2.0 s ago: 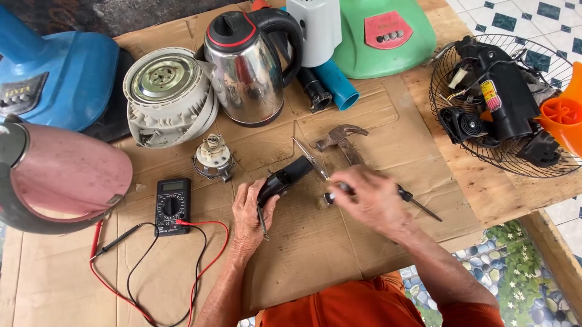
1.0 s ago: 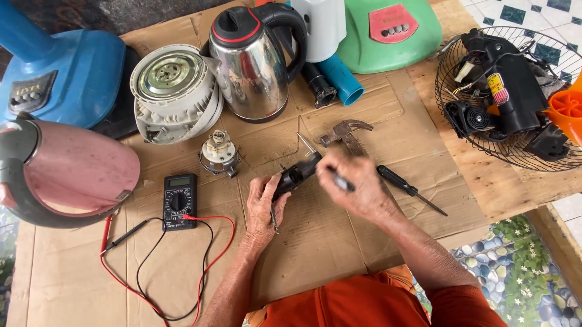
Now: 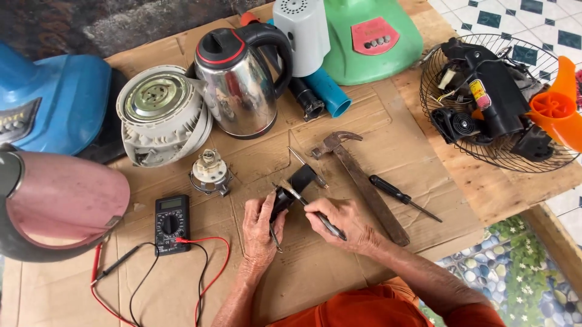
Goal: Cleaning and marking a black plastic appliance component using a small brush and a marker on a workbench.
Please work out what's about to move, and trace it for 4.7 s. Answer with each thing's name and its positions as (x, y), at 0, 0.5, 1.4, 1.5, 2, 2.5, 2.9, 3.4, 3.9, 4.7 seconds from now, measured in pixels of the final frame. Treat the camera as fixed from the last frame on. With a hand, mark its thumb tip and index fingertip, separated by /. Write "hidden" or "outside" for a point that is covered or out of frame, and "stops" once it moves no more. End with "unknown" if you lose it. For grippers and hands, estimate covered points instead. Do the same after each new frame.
black plastic fan neck joint: (290, 190) (290, 190) (286, 188) (284, 187) (283, 189) (276, 190) stops
small paintbrush with grey and black handle: (314, 211) (323, 207) (348, 194) (321, 220) (328, 208) (329, 202) (306, 210) (299, 209) (300, 223) (309, 206)
left hand: (282, 211)/(274, 194) (282, 210)/(271, 192) (280, 209)/(269, 192) (277, 208)/(266, 192) (277, 206)/(264, 190) (266, 203)/(255, 193) (262, 201)/(253, 190) (256, 199)/(252, 188) stops
right hand: (309, 215)/(309, 214) (320, 212)/(319, 212) (332, 206)/(331, 208) (323, 223)/(325, 225) (328, 192)/(328, 191) (321, 206)/(322, 206) (294, 220)/(294, 221) (291, 222)/(293, 224) (290, 232)/(292, 231) (304, 211)/(305, 208)

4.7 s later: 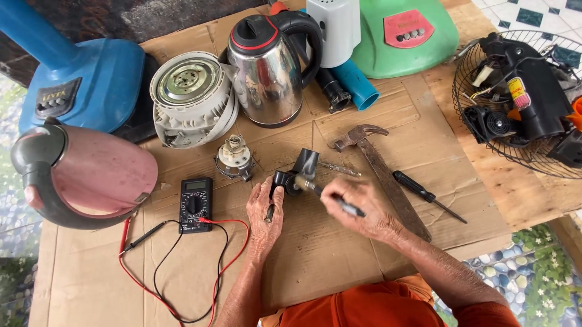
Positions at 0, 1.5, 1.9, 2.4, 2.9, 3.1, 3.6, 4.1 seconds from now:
black plastic fan neck joint: (293, 177) (296, 176) (297, 178) (298, 182) (302, 180) (302, 184) (307, 176) (299, 172)
small paintbrush with grey and black handle: (330, 196) (338, 182) (361, 162) (340, 179) (329, 190) (331, 177) (324, 196) (323, 184)
left hand: (278, 187)/(274, 176) (276, 185)/(274, 171) (276, 185)/(274, 173) (279, 189)/(275, 174) (295, 195)/(285, 181) (297, 196)/(285, 180) (297, 195)/(282, 178) (295, 198)/(266, 175)
right hand: (324, 200)/(326, 198) (337, 177)/(340, 174) (347, 171)/(347, 168) (335, 177)/(336, 173) (314, 203)/(314, 198) (319, 167)/(321, 166) (321, 194)/(322, 191) (311, 204)/(312, 203)

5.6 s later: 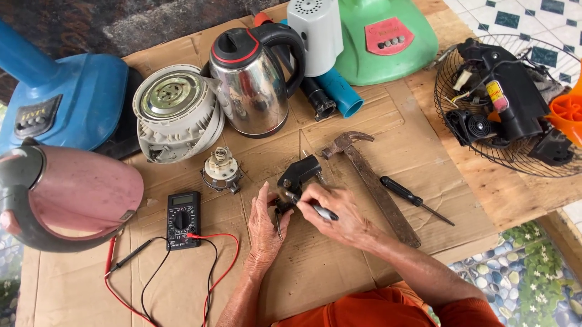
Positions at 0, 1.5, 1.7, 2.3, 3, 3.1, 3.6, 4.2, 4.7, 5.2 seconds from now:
black plastic fan neck joint: (294, 181) (290, 199) (290, 190) (296, 188) stops
small paintbrush with grey and black handle: (309, 203) (297, 177) (298, 160) (326, 140) (335, 155) (323, 182) (332, 168) (359, 157) (332, 164) (345, 159)
left hand: (291, 211)/(265, 183) (294, 212)/(278, 197) (295, 213)/(279, 198) (294, 214)/(280, 199) (296, 214)/(281, 201) (295, 214)/(281, 201) (295, 213)/(281, 201) (295, 216)/(283, 206) stops
right hand: (304, 201)/(308, 203) (281, 177)/(286, 178) (283, 172)/(287, 170) (318, 138)/(328, 141) (321, 163)/(325, 167) (308, 188)/(313, 190) (333, 161)/(336, 163) (343, 156)/(346, 156) (318, 169)/(319, 166) (325, 159)/(326, 157)

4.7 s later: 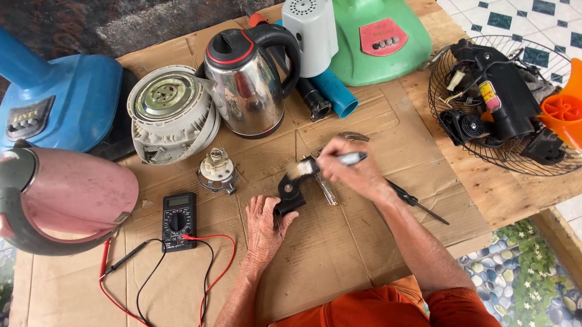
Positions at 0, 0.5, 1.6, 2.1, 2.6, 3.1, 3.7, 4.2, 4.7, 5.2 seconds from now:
black plastic fan neck joint: (292, 188) (293, 188) (298, 191) (300, 189) (300, 187) (302, 189) (304, 195) stops
small paintbrush with grey and black handle: (328, 163) (341, 158) (323, 169) (339, 166) (350, 164) (356, 158) (360, 168) (354, 166) (361, 160) (354, 166)
left hand: (295, 213)/(279, 205) (290, 212)/(280, 207) (288, 211)/(288, 208) (289, 212)/(288, 207) (290, 211)/(289, 208) (290, 213)/(291, 211) (295, 213)/(291, 213) (295, 213)/(292, 214) (295, 212)/(292, 213) (296, 212)/(291, 207)
right hand: (314, 168)/(315, 165) (321, 158)/(322, 157) (301, 180)/(307, 183) (335, 161)/(339, 164) (344, 160)/(347, 162) (345, 158)/(347, 159) (353, 167)/(355, 170) (336, 168)/(338, 169) (342, 165)/(345, 166) (347, 163)/(350, 165)

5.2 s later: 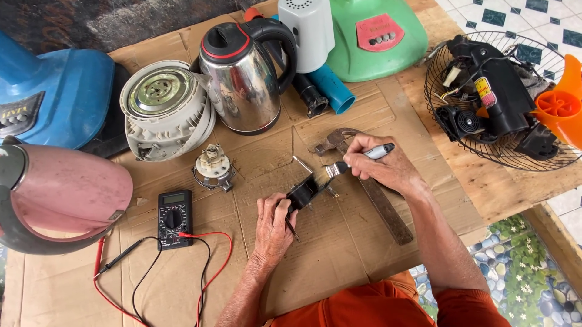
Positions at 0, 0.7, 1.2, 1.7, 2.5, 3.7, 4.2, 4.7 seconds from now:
black plastic fan neck joint: (304, 192) (298, 190) (283, 193) (288, 187) (285, 197) (297, 193) (299, 197) (301, 191)
small paintbrush with grey and black handle: (354, 162) (331, 181) (301, 189) (307, 201) (303, 183) (320, 160) (311, 174) (352, 151)
left hand: (294, 209)/(289, 203) (290, 206)/(282, 198) (285, 205)/(264, 185) (289, 207)/(263, 184) (290, 209)/(269, 184) (295, 210)/(278, 197) (294, 210)/(277, 201) (295, 209)/(277, 202)
right hand: (347, 159)/(349, 161) (317, 185)/(318, 186) (291, 196)/(292, 195) (297, 207)/(301, 203) (290, 180)/(294, 183) (301, 156)/(308, 157) (303, 173)/(307, 173) (337, 158)/(338, 158)

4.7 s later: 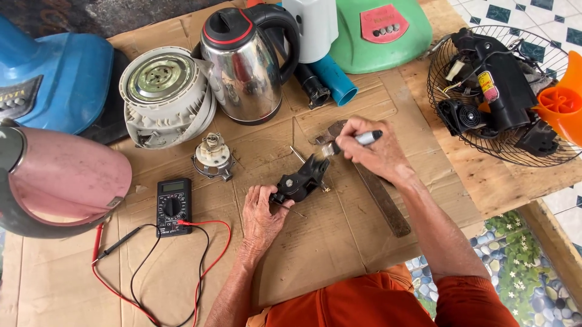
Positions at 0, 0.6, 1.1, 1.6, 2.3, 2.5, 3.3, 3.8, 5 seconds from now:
small paintbrush with grey and black handle: (350, 143) (348, 147) (338, 152) (338, 155) (329, 165) (345, 150) (316, 168) (324, 153) (321, 166)
left hand: (293, 201)/(275, 193) (292, 202)/(276, 190) (287, 200)/(273, 187) (277, 194)/(266, 187) stops
right hand: (335, 149)/(336, 150) (330, 157)/(331, 154) (329, 147)/(331, 149) (332, 146)/(332, 146) (326, 158)/(329, 157) (324, 156)/(327, 157) (312, 163)/(316, 162) (313, 152)/(316, 154) (308, 167)/(312, 166)

